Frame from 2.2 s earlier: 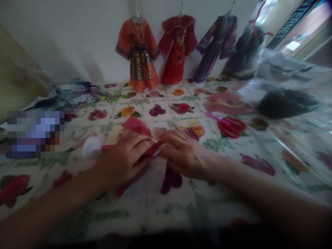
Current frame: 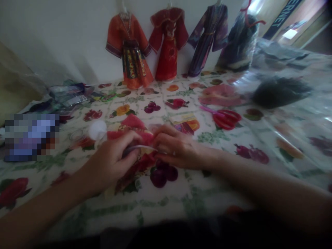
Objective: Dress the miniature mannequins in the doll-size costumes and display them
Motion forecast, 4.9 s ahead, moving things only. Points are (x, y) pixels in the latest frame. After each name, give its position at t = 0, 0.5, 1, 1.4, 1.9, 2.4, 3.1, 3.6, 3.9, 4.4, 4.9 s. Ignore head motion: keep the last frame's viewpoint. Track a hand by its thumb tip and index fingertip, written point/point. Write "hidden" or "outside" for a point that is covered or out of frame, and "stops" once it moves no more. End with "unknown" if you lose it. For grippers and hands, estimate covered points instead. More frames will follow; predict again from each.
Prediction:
left hand: (140, 149)/(143, 147) (152, 154)/(150, 156) (152, 153)/(154, 153) (148, 154)/(147, 156) (146, 151)/(147, 151) (147, 149)/(148, 148) (145, 157)/(145, 160) (146, 150)/(147, 151) (146, 150)/(147, 150) (143, 152)/(148, 149) (144, 152)/(146, 152)
right hand: (158, 154)/(155, 150) (165, 148)/(156, 142) (163, 149)/(152, 137) (157, 155)/(148, 136) (158, 153)/(148, 134) (159, 153)/(152, 142) (156, 158)/(149, 150) (156, 159)/(149, 149) (156, 160)/(150, 150) stops

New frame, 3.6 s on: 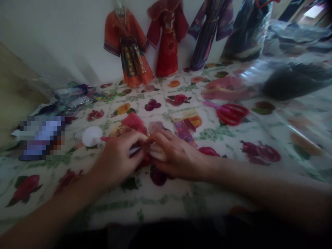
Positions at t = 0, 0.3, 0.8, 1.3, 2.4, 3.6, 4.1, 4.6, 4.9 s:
red doll costume with gold and white trim: (134, 137) (133, 137) (134, 137) (134, 136) (125, 138) hidden hidden (116, 153) (111, 158)
white tape roll: hidden hidden hidden hidden outside outside outside (15, 150) (56, 130)
left hand: (144, 148)/(146, 149) (145, 148)/(146, 149) (141, 151)/(147, 148) (143, 150)/(145, 150) (140, 148)/(140, 144) (57, 130)/(69, 124) (22, 150)/(16, 150) (12, 141)/(15, 138) (49, 128)/(43, 121)

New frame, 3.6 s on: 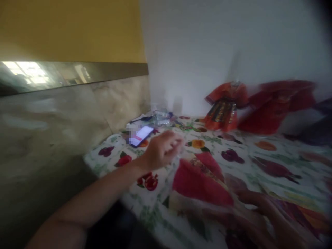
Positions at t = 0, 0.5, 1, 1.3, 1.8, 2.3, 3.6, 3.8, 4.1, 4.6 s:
red doll costume with gold and white trim: hidden hidden (200, 185) (207, 190) (244, 205) stops
white tape roll: (143, 148) (143, 148) (180, 153) (211, 158) (285, 207) (320, 214) (260, 185) (260, 188) (263, 193) (264, 198)
left hand: (181, 146)/(183, 144) (129, 136)/(126, 134) (139, 132)/(139, 131) (195, 150)/(192, 143) (265, 186)/(252, 175) (262, 191)/(256, 190) (228, 170)/(241, 170) (230, 173)/(248, 172) (233, 178)/(256, 176) (236, 188)/(250, 195)

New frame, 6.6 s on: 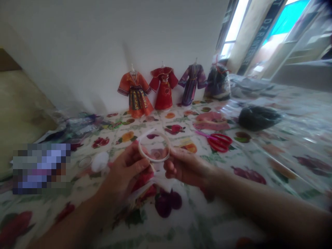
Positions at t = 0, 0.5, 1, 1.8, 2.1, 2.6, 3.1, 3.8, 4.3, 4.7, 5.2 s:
white tape roll: (155, 146) (152, 149) (143, 153) (152, 153) (152, 164) stops
left hand: (150, 158)/(147, 154) (158, 166)/(159, 166) (148, 158)/(156, 158) (144, 159)/(137, 149) (149, 172)/(156, 164) (147, 169)/(152, 168) stops
right hand: (171, 148)/(165, 157) (167, 157)/(161, 165) (161, 158)/(159, 160) (163, 163)/(162, 167) (162, 167)/(159, 171) (163, 168)/(162, 174) (163, 168)/(161, 173) (163, 168)/(162, 174) (163, 171)/(161, 173) (163, 171)/(163, 172) (163, 175)/(160, 168)

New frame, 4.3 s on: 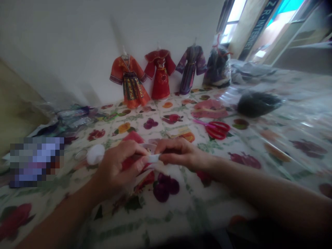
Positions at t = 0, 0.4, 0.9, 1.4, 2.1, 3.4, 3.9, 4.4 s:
white tape roll: (150, 154) (151, 153) (150, 154) (140, 144) (139, 144) (147, 149) (136, 144) (134, 144)
left hand: (144, 158)/(148, 159) (145, 157)/(148, 159) (145, 157)/(147, 159) (149, 159)/(150, 156) (151, 159)/(151, 155) (150, 157)/(152, 142) (139, 145)/(140, 138) (139, 144)/(140, 136)
right hand: (160, 159)/(158, 161) (160, 159)/(159, 161) (159, 163)/(156, 156) (159, 151)/(161, 150) (165, 155)/(165, 157) (163, 147)/(163, 149) (195, 105)/(192, 100) (202, 121)/(197, 116)

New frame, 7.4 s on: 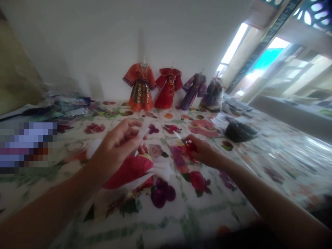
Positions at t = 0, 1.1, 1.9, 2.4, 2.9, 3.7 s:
white tape roll: (143, 133) (139, 129) (147, 138) (160, 149) (163, 146) (147, 140)
red-handled scissors: (189, 145) (174, 133) (175, 144) (182, 136) (189, 135) (172, 147)
left hand: (144, 136)/(144, 129) (140, 131)/(139, 120) (150, 145)/(147, 127) (161, 159)/(161, 137) (161, 154)/(161, 145) (140, 134)/(142, 126)
right hand: (188, 150)/(186, 145) (173, 134)/(171, 129) (166, 151)/(163, 134) (166, 145)/(167, 127) (169, 143)/(171, 126) (163, 155)/(162, 142)

